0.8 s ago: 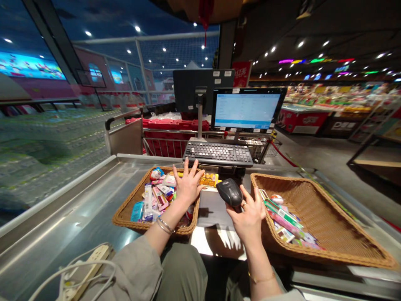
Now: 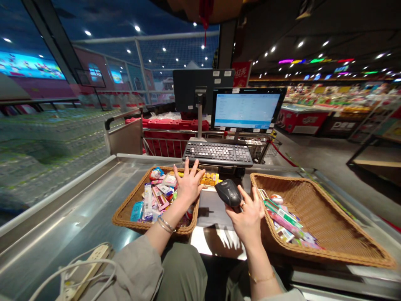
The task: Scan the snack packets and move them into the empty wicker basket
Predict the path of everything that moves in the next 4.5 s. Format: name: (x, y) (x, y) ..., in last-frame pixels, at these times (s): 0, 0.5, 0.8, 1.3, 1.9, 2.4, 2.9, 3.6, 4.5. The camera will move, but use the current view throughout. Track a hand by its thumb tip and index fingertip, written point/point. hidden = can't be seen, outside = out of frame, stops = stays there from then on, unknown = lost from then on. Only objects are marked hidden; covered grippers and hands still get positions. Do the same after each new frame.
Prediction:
black barcode scanner: (229, 193) (228, 193) (232, 193) (247, 194) (271, 197) (291, 202) (324, 210) (355, 223) (314, 206)
yellow snack packet: (209, 179) (210, 179) (211, 179) (221, 181) (235, 184) (248, 187) (266, 196) (290, 204) (290, 204)
left hand: (204, 185)/(205, 171) (205, 185)/(206, 171) (206, 185)/(207, 171) (215, 187)/(217, 172) unknown
right hand: (229, 205)/(229, 202) (229, 205)/(229, 202) (232, 204)/(233, 202) (244, 205)/(247, 200) (266, 208)/(270, 203) (282, 210)/(287, 211) (311, 217)/(319, 220) (337, 225)/(345, 231) (303, 213)/(310, 216)

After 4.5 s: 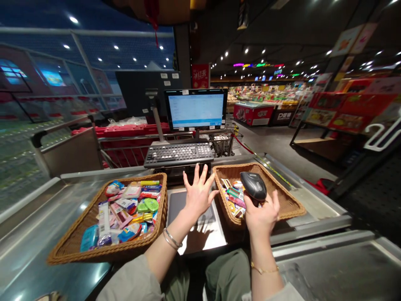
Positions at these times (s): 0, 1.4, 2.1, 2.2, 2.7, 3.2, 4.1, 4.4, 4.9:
black barcode scanner: (253, 186) (187, 189) (178, 192) (176, 192) (175, 192) (176, 192) stops
long white and purple snack stick: (104, 223) (104, 223) (104, 223) (104, 223) (104, 223) (104, 223) (104, 223) (118, 209) (127, 201)
left hand: (218, 191)/(216, 174) (144, 203)/(141, 190) (95, 219)/(112, 209) (95, 219)/(112, 210) (107, 216)/(113, 217) (106, 218)/(112, 217) (105, 220)/(117, 213) (114, 213)/(119, 208) (123, 205)/(125, 201)
right hand: (246, 194)/(252, 194) (183, 199)/(189, 193) (175, 201)/(180, 198) (173, 201)/(179, 198) (171, 201)/(177, 199) (173, 201)/(178, 199) (175, 200)/(181, 196) stops

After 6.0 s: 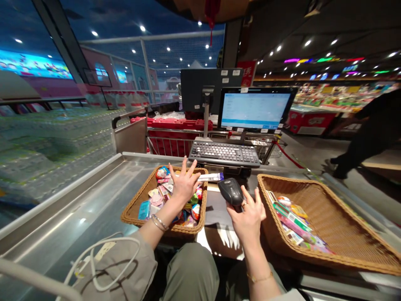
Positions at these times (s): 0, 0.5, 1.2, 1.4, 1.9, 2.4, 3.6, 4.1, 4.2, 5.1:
black barcode scanner: (231, 192) (233, 192) (235, 193) (235, 194) (238, 193) (254, 195) (327, 211) (365, 225) (362, 225) (295, 197)
long white and purple snack stick: (211, 177) (217, 176) (221, 176) (222, 176) (223, 175) (231, 176) (278, 197) (307, 205) (310, 206) hidden
left hand: (201, 181)/(201, 176) (206, 180)/(206, 175) (210, 180)/(210, 175) (211, 179)/(211, 174) (212, 179)/(213, 173) (219, 179)/(220, 173) (260, 190)/(264, 184) (283, 195)/(294, 189) (285, 196)/(301, 184) (259, 195)/(262, 176)
right hand: (230, 202)/(232, 202) (232, 204)/(233, 203) (234, 204)/(235, 201) (235, 204)/(236, 201) (238, 205)/(239, 203) (252, 207)/(254, 201) (314, 218)/(321, 220) (345, 226)/(351, 235) (345, 226)/(353, 234) (287, 206)/(293, 203)

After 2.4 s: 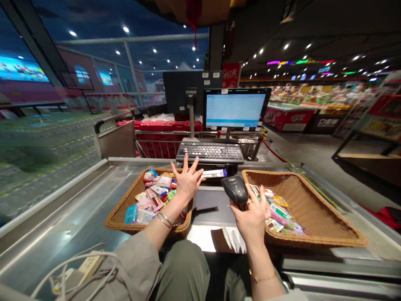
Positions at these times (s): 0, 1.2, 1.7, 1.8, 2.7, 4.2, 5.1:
black barcode scanner: (235, 190) (297, 198) (326, 207) (325, 208) (270, 188) (203, 180) (203, 179)
long white and purple snack stick: (214, 174) (256, 190) (282, 195) (285, 196) hidden hidden hidden
left hand: (204, 178)/(205, 172) (242, 185)/(245, 179) (262, 188)/(271, 181) (264, 188)/(277, 176) (241, 189)/(243, 172) (153, 192)/(156, 190) (158, 192)/(157, 194)
right hand: (233, 201)/(236, 196) (287, 205)/(293, 207) (311, 210)/(317, 217) (311, 210)/(319, 216) (263, 197)/(269, 194) (200, 188)/(204, 185) (200, 187)/(205, 184)

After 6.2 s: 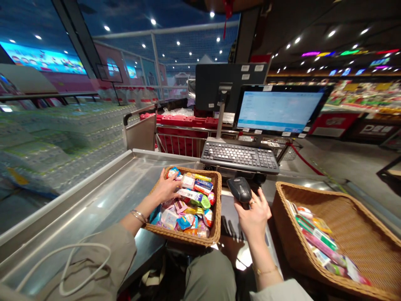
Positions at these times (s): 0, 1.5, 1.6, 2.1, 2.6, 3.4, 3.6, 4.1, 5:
black barcode scanner: (239, 190) (236, 192) (237, 192) (237, 193) (239, 194) (249, 197) (255, 198) (280, 204) (343, 224)
long white and purple snack stick: (190, 195) (216, 175) (216, 175) (220, 174) (226, 174) (237, 174) (240, 174) (259, 177) (299, 195)
left hand: (182, 193)/(181, 189) (202, 177)/(209, 172) (203, 177)/(210, 172) (209, 176)/(213, 172) (213, 176)/(218, 171) (224, 175)/(228, 170) (227, 176)/(232, 170) (244, 179)/(247, 172) (280, 188)/(284, 184)
right hand: (237, 199)/(240, 197) (236, 204)/(238, 202) (236, 203)/(238, 202) (236, 204)/(238, 200) (239, 205)/(240, 201) (249, 209)/(251, 206) (253, 211)/(256, 205) (278, 217)/(281, 209) (331, 232)/(339, 232)

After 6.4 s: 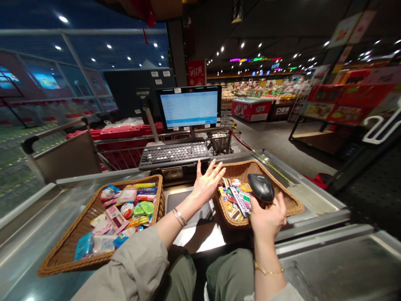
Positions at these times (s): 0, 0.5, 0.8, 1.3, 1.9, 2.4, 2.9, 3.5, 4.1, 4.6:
black barcode scanner: (261, 187) (237, 185) (220, 186) (192, 188) (180, 190) (181, 190) (183, 190) (184, 191) stops
small pale pink snack pack: (127, 196) (127, 196) (127, 196) (127, 196) (127, 196) (130, 196) (129, 199) (123, 200) (139, 187) (152, 182)
left hand: (217, 181)/(225, 170) (203, 195)/(204, 176) (187, 197)/(185, 178) (158, 199)/(153, 182) (135, 197)/(124, 188) (137, 197)/(125, 193) (133, 199)/(123, 196) (121, 208)/(117, 197) (134, 198)/(135, 186) (147, 193)/(149, 181)
right hand: (252, 194)/(259, 196) (230, 195)/(238, 192) (214, 195)/(221, 192) (188, 199)/(194, 194) (176, 201)/(182, 197) (177, 200)/(183, 197) (180, 200)/(185, 196) (181, 201)/(187, 195) (182, 202)/(186, 198) (180, 203)/(185, 199)

